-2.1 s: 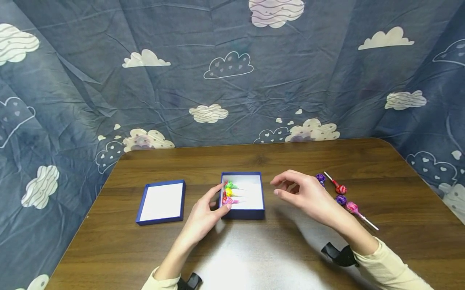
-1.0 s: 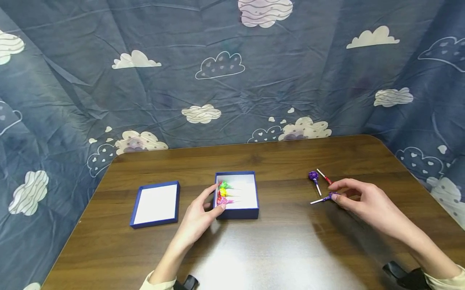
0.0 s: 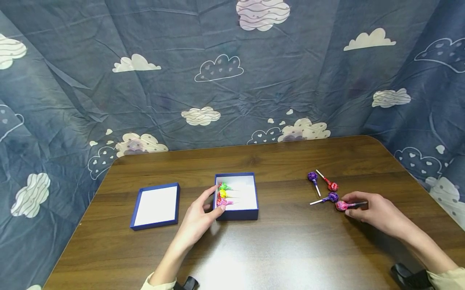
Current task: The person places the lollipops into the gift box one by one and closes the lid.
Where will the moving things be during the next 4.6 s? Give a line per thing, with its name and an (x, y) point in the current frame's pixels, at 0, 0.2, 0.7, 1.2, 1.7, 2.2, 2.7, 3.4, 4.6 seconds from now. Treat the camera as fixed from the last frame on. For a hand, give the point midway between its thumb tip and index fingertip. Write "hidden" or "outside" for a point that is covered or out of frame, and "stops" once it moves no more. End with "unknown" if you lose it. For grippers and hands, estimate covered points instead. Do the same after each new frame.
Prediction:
pink lollipop: (342, 206) (341, 206) (340, 207) (337, 206) (324, 200) (312, 193) (297, 186) (272, 184) (230, 190)
right hand: (347, 205) (347, 206) (343, 207) (337, 206) (325, 200) (314, 195) (301, 188) (277, 185) (236, 192)

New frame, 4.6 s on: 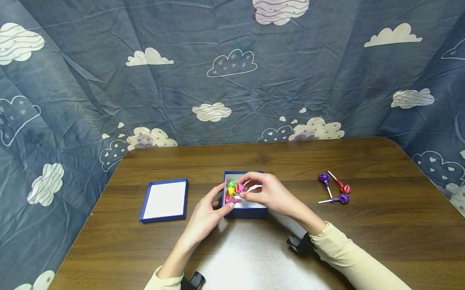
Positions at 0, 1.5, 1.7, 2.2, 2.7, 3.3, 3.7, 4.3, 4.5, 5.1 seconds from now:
pink lollipop: (240, 188) hidden hidden hidden (230, 199) stops
right hand: (246, 190) (237, 206) (237, 206) (237, 205) (240, 195) (263, 188) (290, 184) (329, 190) (340, 193) (351, 199)

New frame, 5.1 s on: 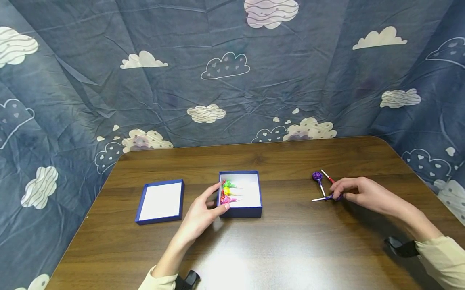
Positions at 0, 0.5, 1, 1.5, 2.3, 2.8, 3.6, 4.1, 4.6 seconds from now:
purple lollipop: (336, 197) (331, 204) (320, 206) (314, 201) (292, 194) (282, 189) (266, 182) (247, 176) (237, 181)
right hand: (343, 196) (335, 206) (323, 208) (316, 204) (296, 196) (285, 189) (270, 183) (252, 176) (242, 182)

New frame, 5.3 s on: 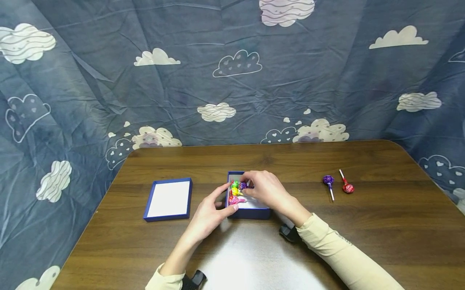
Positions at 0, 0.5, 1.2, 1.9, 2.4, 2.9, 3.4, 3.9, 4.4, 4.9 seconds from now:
purple lollipop: (328, 181) (328, 181) (328, 181) (328, 181) (328, 181) (328, 179) (325, 179) (317, 183) (313, 182) (297, 179)
right hand: (248, 187) (250, 187) (256, 181) (296, 172) (324, 176) (332, 177) (328, 178) (321, 182) (315, 182) (300, 179)

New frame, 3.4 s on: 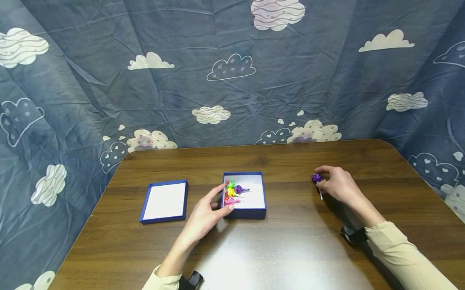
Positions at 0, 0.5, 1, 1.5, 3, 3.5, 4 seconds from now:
purple lollipop: (318, 179) (311, 182) (306, 182) (291, 179) (243, 183) (241, 192) (239, 195)
right hand: (321, 178) (314, 182) (309, 182) (294, 179) (248, 184) (247, 192) (244, 195)

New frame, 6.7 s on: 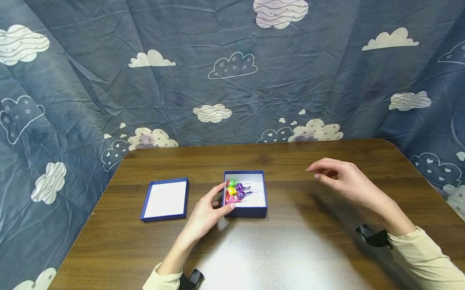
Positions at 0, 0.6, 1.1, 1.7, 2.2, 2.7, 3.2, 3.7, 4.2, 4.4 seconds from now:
red lollipop: (342, 185) (342, 185) (341, 188) (327, 191) (312, 192) (293, 189) (270, 186) (249, 187) (241, 196) (240, 197)
right hand: (316, 174) (342, 180) (343, 187) (330, 192) (314, 192) (295, 190) (274, 187) (253, 188) (247, 198) (246, 199)

